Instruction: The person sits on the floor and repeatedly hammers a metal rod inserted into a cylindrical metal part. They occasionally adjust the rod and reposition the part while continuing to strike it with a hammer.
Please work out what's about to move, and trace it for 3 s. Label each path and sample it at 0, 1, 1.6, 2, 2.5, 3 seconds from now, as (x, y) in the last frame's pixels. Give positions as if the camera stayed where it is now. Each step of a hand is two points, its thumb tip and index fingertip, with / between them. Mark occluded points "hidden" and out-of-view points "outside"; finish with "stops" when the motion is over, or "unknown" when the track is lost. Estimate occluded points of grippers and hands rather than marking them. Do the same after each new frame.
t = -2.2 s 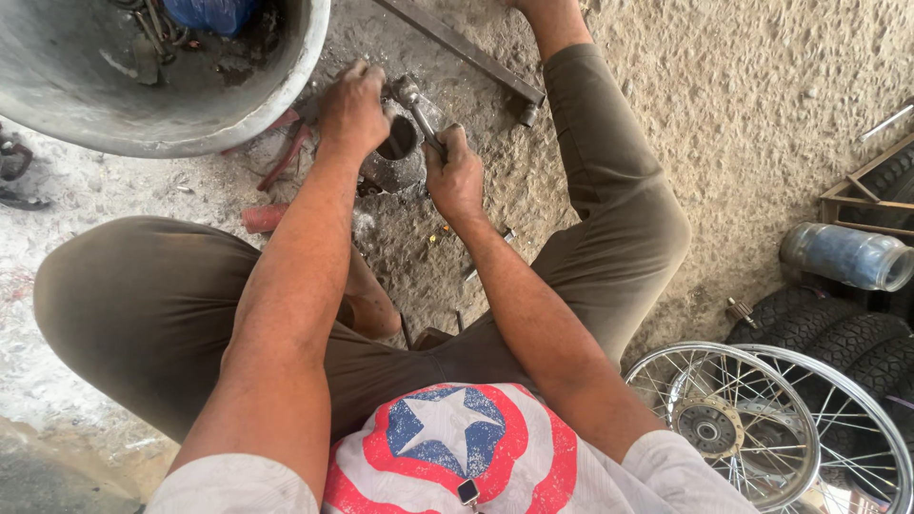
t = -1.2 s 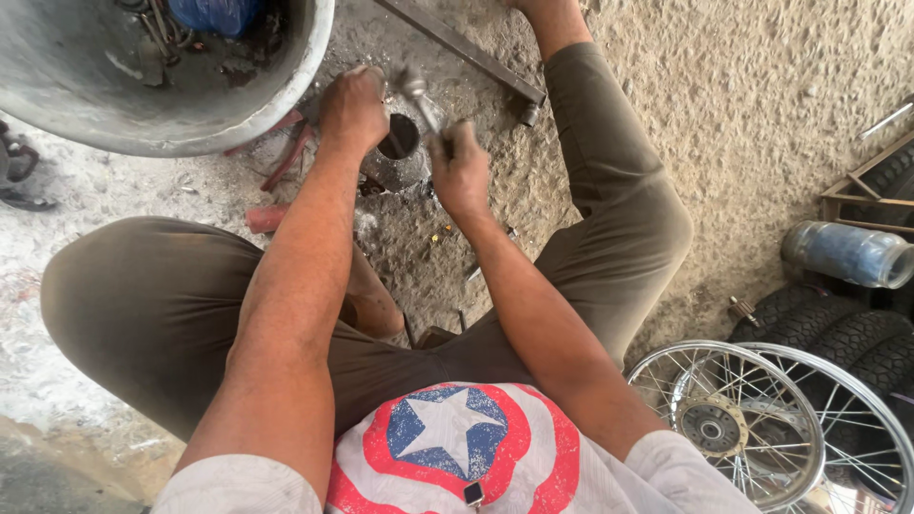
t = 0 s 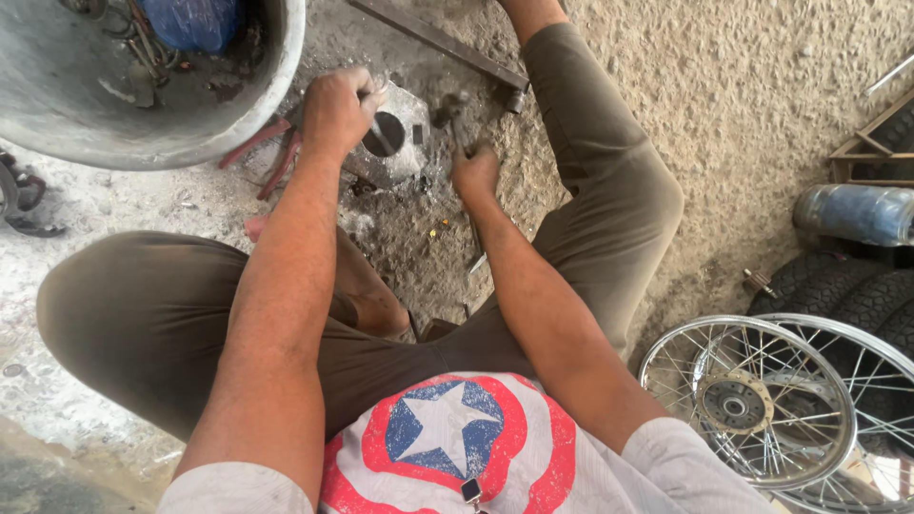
ball-peen hammer with metal handle: (461, 140) (478, 166) stops
right hand: (452, 143)/(463, 148) (413, 119)/(419, 107) (394, 131)/(390, 115) (383, 136)/(388, 118) (380, 135)/(385, 145) (382, 146)/(386, 136)

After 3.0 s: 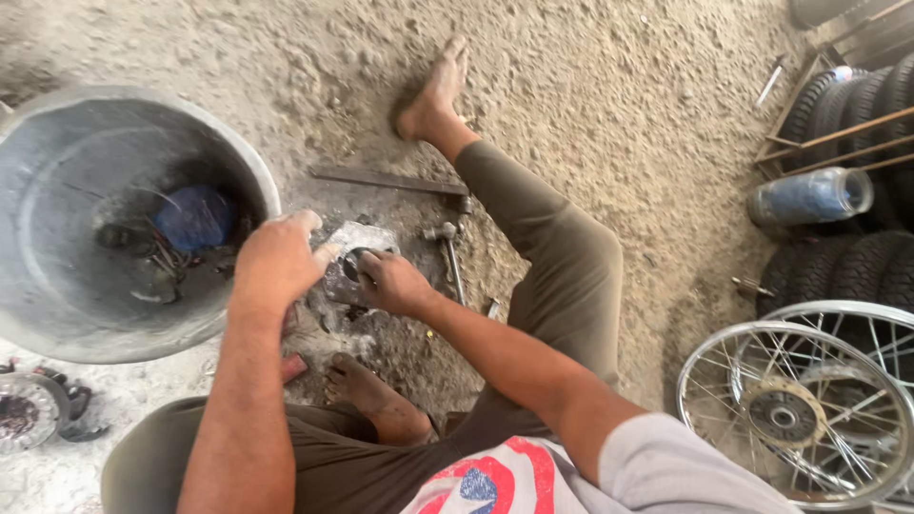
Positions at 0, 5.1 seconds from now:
left hand: (339, 245)/(315, 225) (317, 240)/(318, 226)
right hand: (366, 276)/(367, 268) (357, 255)/(359, 245)

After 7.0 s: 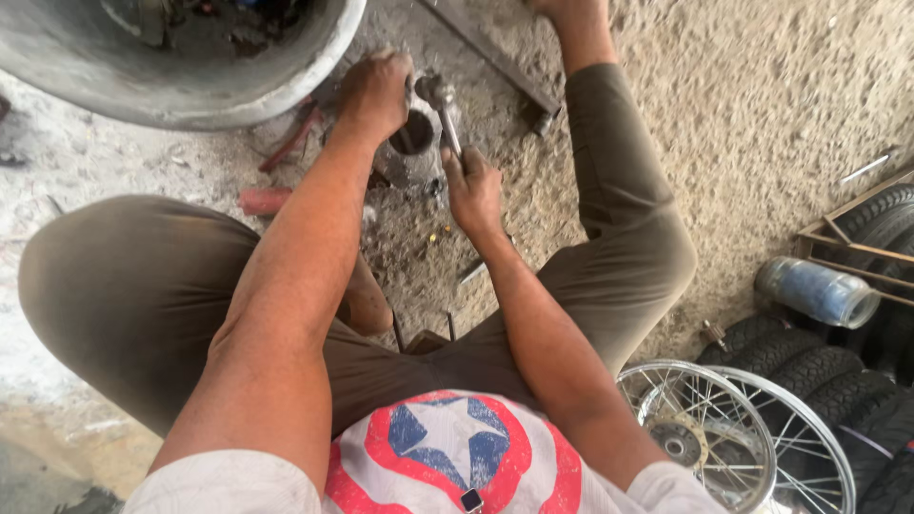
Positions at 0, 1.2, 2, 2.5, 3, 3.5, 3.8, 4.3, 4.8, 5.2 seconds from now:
ball-peen hammer with metal handle: (451, 136) (495, 120) (463, 120) (464, 125) (470, 119) (468, 122) (470, 122) (463, 123) (463, 122) (453, 129)
left hand: (391, 87)/(399, 83) (402, 91)/(401, 79) (407, 98)/(403, 84) (404, 97)/(402, 85) (406, 94)/(404, 81) (415, 98)/(415, 72) (405, 92)/(410, 82) (411, 101)/(405, 82) (405, 100)/(412, 80) (405, 91)/(410, 79)
right hand: (445, 148)/(451, 170) (480, 137)/(484, 111) (457, 135)/(450, 153) (457, 138)/(453, 150) (464, 134)/(461, 157) (459, 134)/(453, 152) (463, 133)/(455, 153) (455, 137)/(452, 161) (456, 136)/(451, 158) (448, 144)/(447, 163)

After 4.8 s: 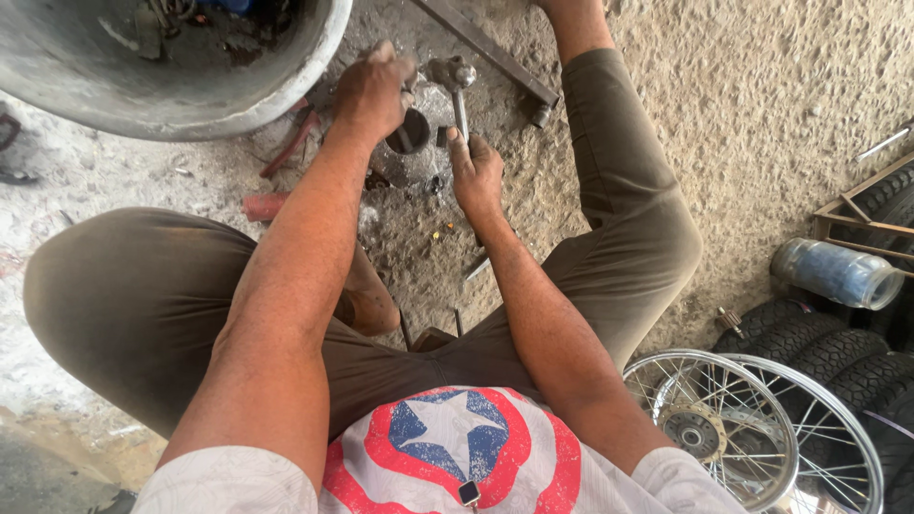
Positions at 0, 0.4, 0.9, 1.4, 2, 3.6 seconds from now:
ball-peen hammer with metal handle: (460, 117) (450, 125) (446, 129) (456, 120) (452, 121) (452, 128)
left hand: (401, 99)/(407, 79) (401, 90)/(404, 78) (396, 85)/(404, 82) (395, 99)/(394, 72) (396, 99)/(396, 76) (392, 75)/(396, 77)
right hand: (453, 131)/(449, 154) (445, 140)/(447, 160) (442, 145)/(445, 157) (451, 136)/(453, 159) (447, 138)/(442, 147) (440, 132)/(434, 144)

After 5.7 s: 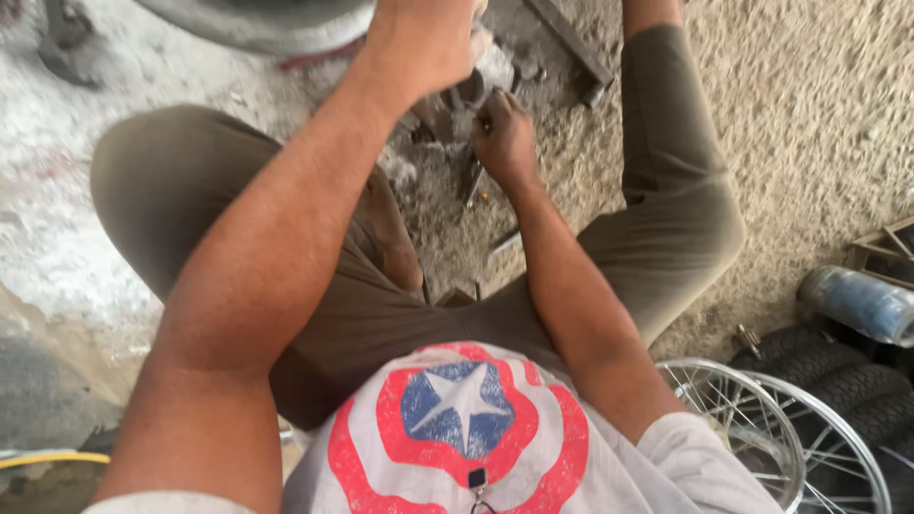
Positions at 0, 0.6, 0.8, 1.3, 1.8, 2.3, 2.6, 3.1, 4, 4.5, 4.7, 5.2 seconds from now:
small metal rod: hidden hidden hidden (496, 65) (493, 67) (478, 80) (476, 81) (475, 82) (466, 94) (459, 85) stops
left hand: (484, 44)/(466, 27) (470, 54)/(457, 34) (457, 54)/(457, 37) (485, 74)/(488, 60) (478, 74)/(478, 59) (474, 59)/(463, 43) (469, 58)/(465, 39) (467, 64)/(457, 48) (449, 61)/(448, 52) (452, 72)/(450, 57) (449, 66)/(446, 59) (431, 63)/(426, 56)
right hand: (480, 106)/(483, 106) (481, 106)/(483, 107) (482, 100)/(489, 102) (486, 90)/(499, 84) (493, 76)/(507, 68) (480, 100)/(483, 98) (480, 98)/(481, 95) (474, 104)/(476, 108) (476, 104)/(476, 105) (481, 96)/(481, 94) stops

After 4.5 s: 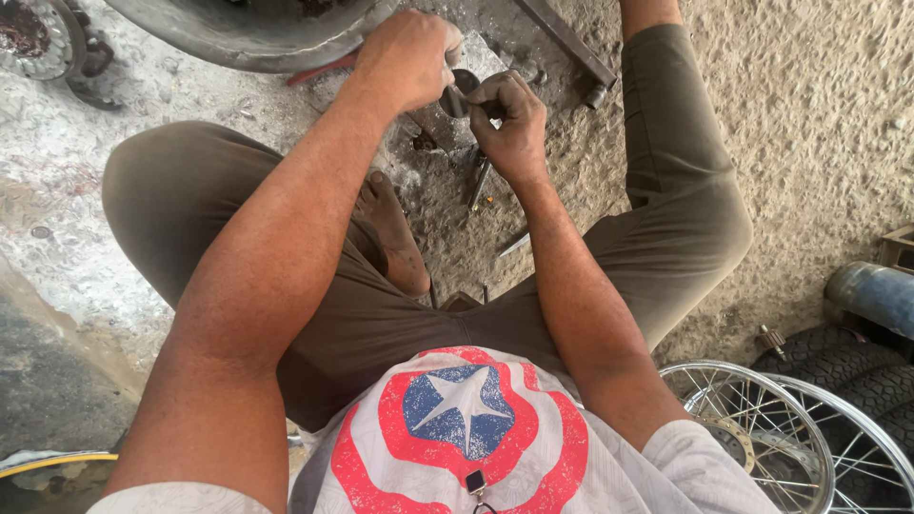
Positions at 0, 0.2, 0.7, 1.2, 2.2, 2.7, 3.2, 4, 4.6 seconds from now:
small metal clip: hidden hidden hidden hidden hidden hidden hidden (244, 266) (199, 236)
left hand: (450, 80)/(447, 66) (447, 75)/(443, 67) (430, 72)/(424, 65) (418, 69)/(422, 56) (410, 116)/(407, 100) (390, 97)/(390, 83) unknown
right hand: (479, 102)/(479, 101) (479, 102)/(478, 101) (475, 106)/(475, 103) (477, 100)/(477, 96) (489, 36)/(485, 41) (576, 137)/(573, 137) (545, 113)/(544, 113) (533, 129)/(533, 128) (530, 125)/(531, 122)

